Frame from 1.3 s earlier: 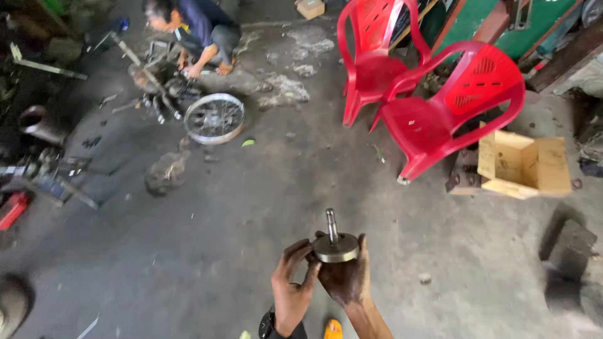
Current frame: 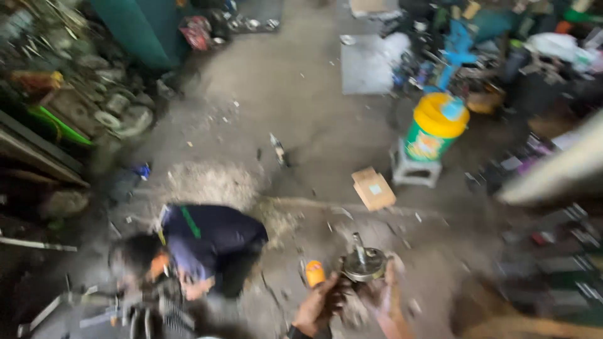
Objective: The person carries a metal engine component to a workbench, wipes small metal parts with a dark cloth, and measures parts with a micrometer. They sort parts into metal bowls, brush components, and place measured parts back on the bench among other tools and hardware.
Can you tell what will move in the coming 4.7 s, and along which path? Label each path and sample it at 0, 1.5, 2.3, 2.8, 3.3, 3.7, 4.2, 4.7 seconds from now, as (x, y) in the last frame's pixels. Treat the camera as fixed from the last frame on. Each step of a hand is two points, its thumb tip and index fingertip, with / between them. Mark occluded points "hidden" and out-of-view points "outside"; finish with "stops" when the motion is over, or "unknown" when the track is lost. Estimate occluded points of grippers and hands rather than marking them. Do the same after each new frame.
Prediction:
steel crankshaft half (disc with shaft): (363, 264) outside outside outside outside outside outside (258, 22)
left hand: (335, 274)/(346, 286) outside outside outside outside outside (260, 2)/(261, 5) (263, 29)/(263, 32)
right hand: (402, 265)/(369, 258) outside outside outside outside outside outside/(248, 1) (245, 3)/(244, 7)

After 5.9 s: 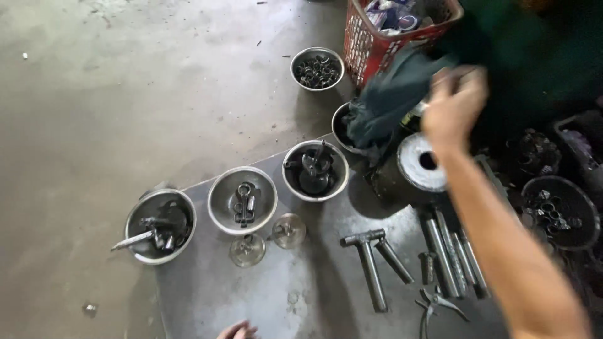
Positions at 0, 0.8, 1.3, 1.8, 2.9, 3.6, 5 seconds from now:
dark green cloth: (391, 99) (354, 311) (385, 304) (387, 295) (412, 296) (437, 278) (372, 245)
steel connecting rod: (244, 201) (244, 201) (244, 201) (254, 190) (325, 249) (327, 263) (359, 283)
left hand: (258, 317)/(262, 310) (322, 293)/(311, 278) (353, 301)/(351, 289) (256, 199)/(252, 199) (329, 264)/(333, 268) (329, 278)/(337, 283) (361, 286)/(360, 284)
right hand: (441, 72)/(449, 77) (389, 264)/(394, 252) (446, 284)/(449, 287) (432, 314)/(442, 299) outside/(449, 336) (469, 303)/(465, 303) (359, 266)/(373, 251)

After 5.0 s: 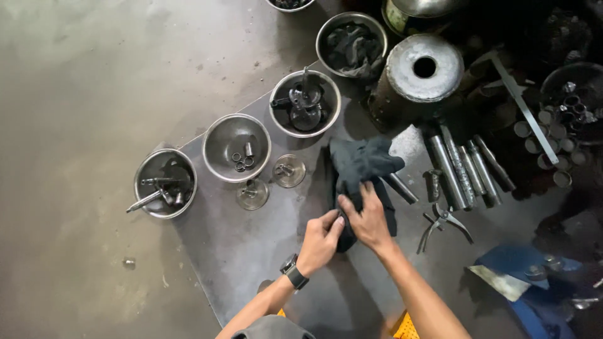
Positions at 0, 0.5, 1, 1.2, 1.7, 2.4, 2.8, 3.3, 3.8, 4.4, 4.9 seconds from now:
dark green cloth: (358, 179) (365, 188) (360, 192) (355, 262) (359, 231) (363, 231) (359, 233) (448, 221) (376, 192) (391, 175) (391, 175)
steel connecting rod: (337, 216) (340, 208) (361, 216) (374, 247) (348, 216) (278, 212) (268, 186) (237, 203) (328, 160) (458, 130) (444, 154)
left hand: (339, 218)/(339, 217) (336, 221)/(338, 213) (355, 227)/(347, 227) (364, 236)/(358, 226) (338, 226)/(333, 223) (298, 213)/(295, 205) (277, 195)/(264, 190) (262, 199)/(253, 194) (341, 158)/(343, 145) (467, 150)/(484, 154) (457, 173)/(471, 176)
right hand: (344, 200)/(359, 184) (374, 200)/(366, 198) (376, 215)/(374, 208) (378, 258)/(368, 242) (378, 216)/(371, 214) (402, 233)/(390, 232) (407, 228)/(399, 226) (523, 234)/(536, 203) (414, 194)/(430, 170) (495, 150)/(494, 139) (489, 203)/(492, 201)

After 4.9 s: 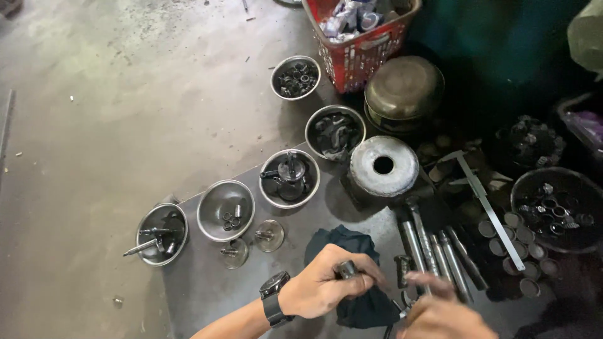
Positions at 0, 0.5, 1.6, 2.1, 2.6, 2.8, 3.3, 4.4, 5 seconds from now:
steel connecting rod: (349, 271) (352, 273) (351, 193) (346, 205) (342, 215) (347, 211) (333, 189) outside outside
clear plastic bag of pink-labelled pins: (586, 127) (586, 127) (586, 127) hidden hidden hidden (586, 138) (281, 311) (300, 331)
left hand: (366, 288)/(382, 291) (356, 285)/(383, 273) (366, 203)/(354, 163) unknown
right hand: (408, 318)/(411, 316) outside/(347, 337) outside (600, 132)/outside outside outside outside (315, 302)/(313, 298) (317, 336)/(316, 320)

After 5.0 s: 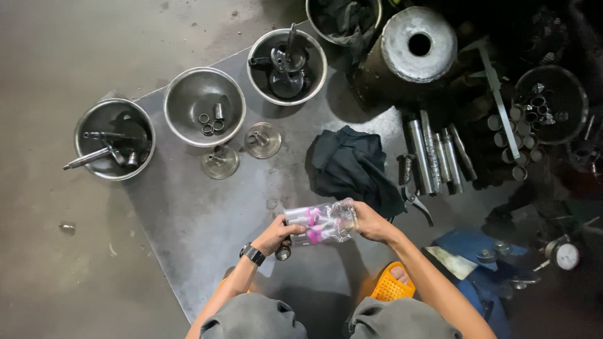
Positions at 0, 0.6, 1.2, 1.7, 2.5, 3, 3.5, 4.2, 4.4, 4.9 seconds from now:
steel connecting rod: (284, 248) (313, 187) (305, 196) (295, 199) (299, 210) (299, 216) (300, 219) (307, 224) (310, 225) (311, 226)
clear plastic bag of pink-labelled pins: (320, 223) (343, 180) (340, 181) (339, 183) (334, 181) stops
small clear and pink pin wrapper: hidden hidden hidden (310, 180) (287, 183) (288, 188) (293, 190) (301, 195) (303, 196) (306, 198)
left hand: (303, 229)/(307, 224) (335, 174)/(337, 159) (322, 181)/(323, 181) (312, 184)/(313, 179) (297, 181)/(304, 179) (293, 185)/(303, 183) (301, 189)/(308, 186) (311, 192)/(316, 195) (314, 192)/(317, 192) (320, 196)/(322, 196)
right hand: (337, 225)/(331, 213) (370, 176)/(364, 164) (322, 197)/(313, 185) (328, 191)/(315, 194) (318, 222)/(304, 221) (324, 193)/(327, 182) (325, 197)/(325, 182) (327, 198)/(328, 182) (329, 197)/(331, 186) (331, 196)/(330, 192)

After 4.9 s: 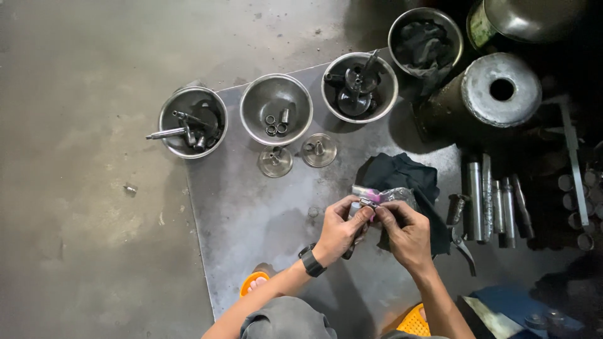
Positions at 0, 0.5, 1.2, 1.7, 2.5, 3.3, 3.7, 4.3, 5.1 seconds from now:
steel connecting rod: (354, 237) (353, 239) (274, 185) (268, 189) (313, 207) (311, 218) (311, 201) (469, 83) (492, 95)
clear plastic bag of pink-labelled pins: (382, 196) (382, 196) (382, 196) (382, 196) (382, 196) (382, 196) (370, 203) (546, 186) outside
small steel pin: (368, 202) (373, 206) (331, 125) (281, 128) (281, 128) (281, 128) (281, 128) (281, 128) hidden
small clear and pink pin wrapper: (354, 209) (352, 209) (295, 199) (259, 192) outside hidden hidden hidden hidden
left hand: (369, 210)/(370, 211) (366, 207)/(368, 207) (253, 152)/(265, 154) (269, 194)/(239, 160) (321, 210)/(315, 176) (322, 222)/(319, 214) (324, 209)/(324, 203) (471, 117)/(500, 109) (492, 126)/(521, 93)
right hand: (378, 213)/(377, 209) (377, 214)/(382, 205) (330, 128)/(335, 119) (269, 155)/(270, 143) outside (408, 214)/(413, 208) (381, 208)/(388, 202) (559, 185)/(553, 174) outside

